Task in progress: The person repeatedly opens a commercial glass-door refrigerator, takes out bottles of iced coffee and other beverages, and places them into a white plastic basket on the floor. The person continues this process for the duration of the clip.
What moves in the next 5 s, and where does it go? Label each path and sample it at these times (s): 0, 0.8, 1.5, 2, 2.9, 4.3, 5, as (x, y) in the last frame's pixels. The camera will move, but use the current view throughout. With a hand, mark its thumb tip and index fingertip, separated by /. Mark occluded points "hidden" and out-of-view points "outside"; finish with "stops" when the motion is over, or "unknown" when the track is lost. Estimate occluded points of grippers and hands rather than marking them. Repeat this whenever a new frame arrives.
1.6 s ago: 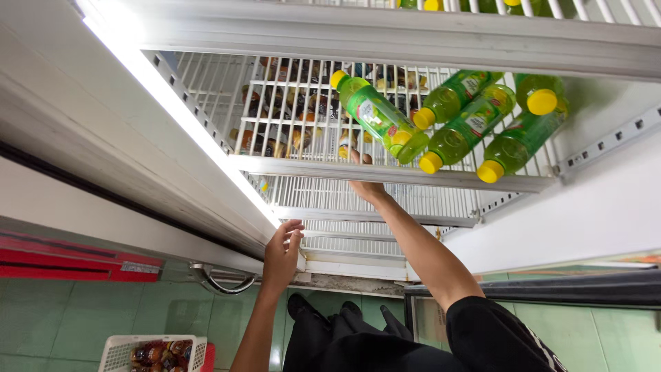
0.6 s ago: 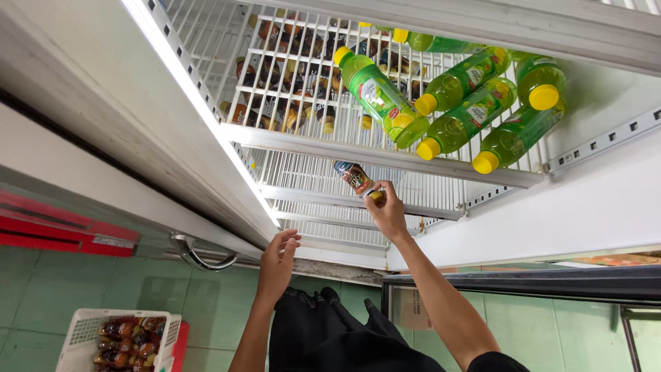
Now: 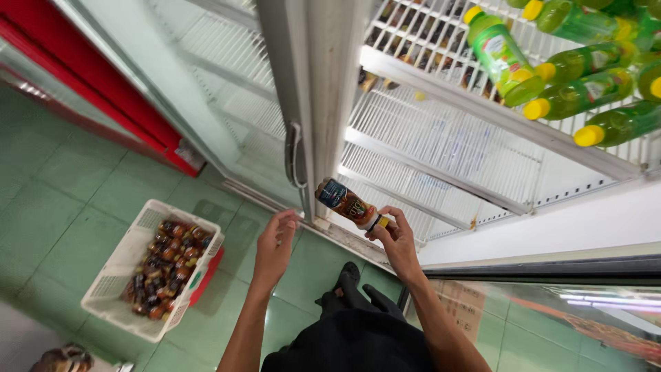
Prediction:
Golda coffee bottle with blue base and yellow cap: (349, 205) outside outside outside (129, 229) (64, 265) hidden
left hand: (291, 221)/(295, 212) outside/(64, 362) outside (26, 267)/(30, 262) (90, 302)/(96, 304) (129, 281)/(137, 274) (199, 284)/(208, 277)
right hand: (376, 226)/(379, 212) (153, 342)/(150, 324) (41, 287)/(38, 273) (77, 253)/(83, 245) (159, 252)/(163, 256) (213, 309)/(234, 302) (284, 370)/(300, 362)

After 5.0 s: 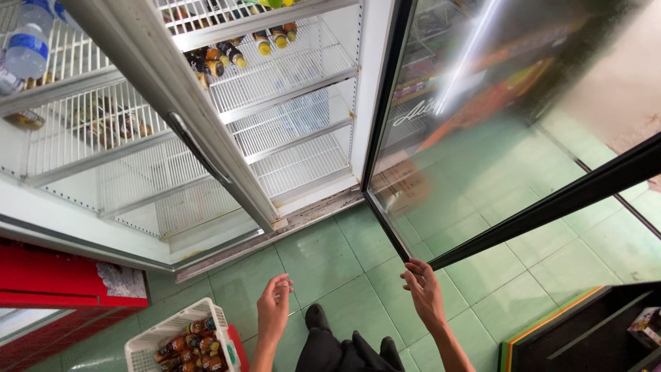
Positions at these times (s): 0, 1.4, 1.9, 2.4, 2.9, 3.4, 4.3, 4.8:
dark ABC choco malt coffee bottle: (231, 53) (231, 53) (231, 53) (231, 53) (269, 61) (266, 86) (248, 302) outside
left hand: (285, 284)/(287, 275) (266, 137)/(268, 137) (262, 116)/(260, 114) (257, 128)/(254, 130) (263, 138)/(260, 140) (262, 166)/(259, 166) (261, 354)/(241, 354) outside
right hand: (407, 272)/(410, 260) (345, 111)/(349, 101) (313, 86)/(312, 78) (277, 76)/(271, 60) (280, 93)/(282, 88) (292, 109)/(295, 104) (287, 272)/(278, 265) (259, 353)/(247, 349)

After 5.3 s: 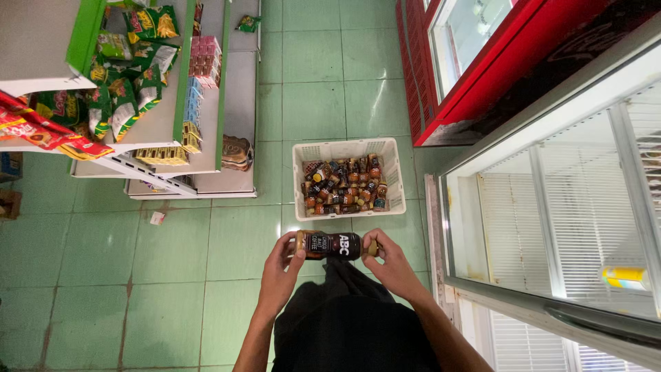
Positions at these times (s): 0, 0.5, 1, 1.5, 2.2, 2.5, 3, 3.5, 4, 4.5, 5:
dark ABC choco malt coffee bottle: (334, 246) (354, 136) (362, 112) (358, 156) (340, 165) stops
left hand: (303, 249)/(298, 232) (322, 169)/(316, 160) (335, 122)/(339, 123) (305, 145)/(307, 148) (303, 139)/(308, 144) (320, 151)/(325, 156) (366, 218)/(368, 223) (390, 264)/(391, 270) (440, 295)/(441, 301) (514, 351)/(513, 353) (554, 361)/(552, 359)
right hand: (363, 255)/(366, 249) (375, 176)/(375, 157) (372, 159)/(370, 162) (353, 182)/(350, 186) (336, 199)/(338, 203) (345, 219)/(349, 222) (384, 298)/(389, 299) outside outside outside outside

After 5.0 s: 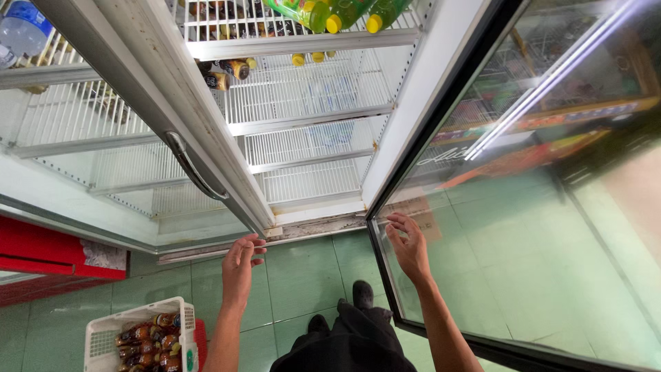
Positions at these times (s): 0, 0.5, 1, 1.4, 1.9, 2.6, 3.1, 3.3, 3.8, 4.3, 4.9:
orange ABC kopi susu bottle: (237, 68) (237, 68) (237, 68) (241, 87) (230, 87) (227, 162) (142, 315) outside outside outside outside
left hand: (250, 242)/(259, 237) (227, 198)/(230, 192) (201, 205)/(202, 199) (188, 225)/(190, 220) (191, 234)/(191, 229) (194, 293)/(197, 283) outside outside outside outside outside
right hand: (389, 227)/(389, 218) (335, 161)/(333, 156) (273, 144)/(271, 135) (230, 128)/(231, 107) (234, 129)/(239, 123) (261, 190)/(265, 177) (218, 297)/(215, 278) (194, 326)/(189, 317) outside outside outside

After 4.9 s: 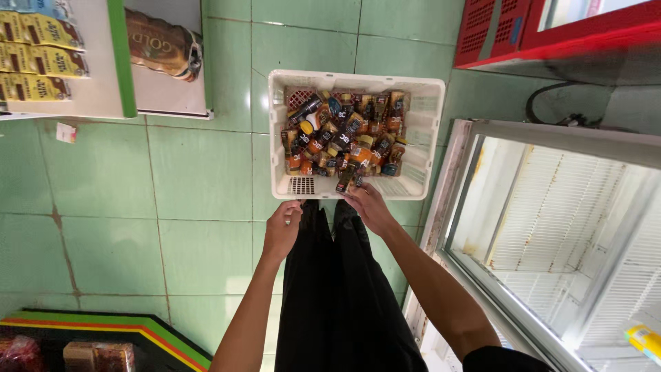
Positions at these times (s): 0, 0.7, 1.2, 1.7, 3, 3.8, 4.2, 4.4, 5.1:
orange ABC kopi susu bottle: (355, 165) (328, 130) (302, 147) stops
left hand: (298, 210)/(299, 206) (287, 188)/(288, 183) (274, 199)/(276, 192) (308, 237)/(313, 225) outside outside outside outside outside
right hand: (354, 188)/(351, 186) (317, 155)/(321, 153) (368, 206)/(371, 201) (424, 351)/(425, 324) outside outside outside outside outside

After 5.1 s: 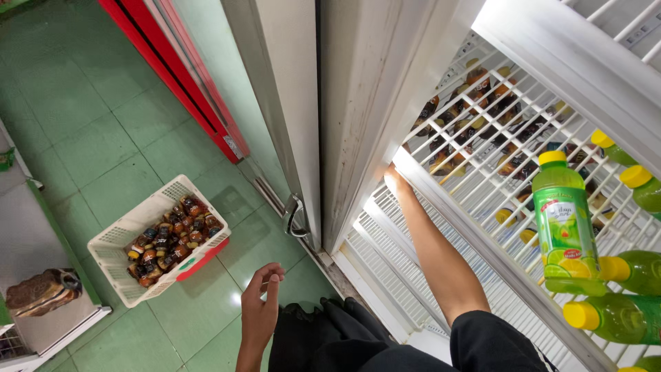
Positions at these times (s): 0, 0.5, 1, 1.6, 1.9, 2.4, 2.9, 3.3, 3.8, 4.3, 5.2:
dark ABC coffee bottle with gold cap: hidden (387, 218) (278, 288) (187, 342) (155, 360) (87, 326) (40, 282) (66, 256) (148, 227) (188, 220) (143, 228)
left hand: (275, 274)/(279, 266) (256, 289)/(262, 279) (181, 350)/(191, 335) outside outside outside (38, 312)/(33, 294) (91, 277)/(92, 270) (162, 249)/(163, 248) (185, 241)/(184, 241) (116, 255)/(123, 253)
right hand: (374, 159)/(380, 152) (373, 222)/(385, 211) (269, 302)/(279, 282) (183, 356)/(193, 335) outside/(162, 348) (79, 343)/(97, 305) (32, 296)/(49, 270) (73, 266)/(85, 251) (156, 245)/(165, 238) (191, 233)/(199, 230) (163, 262)/(170, 259)

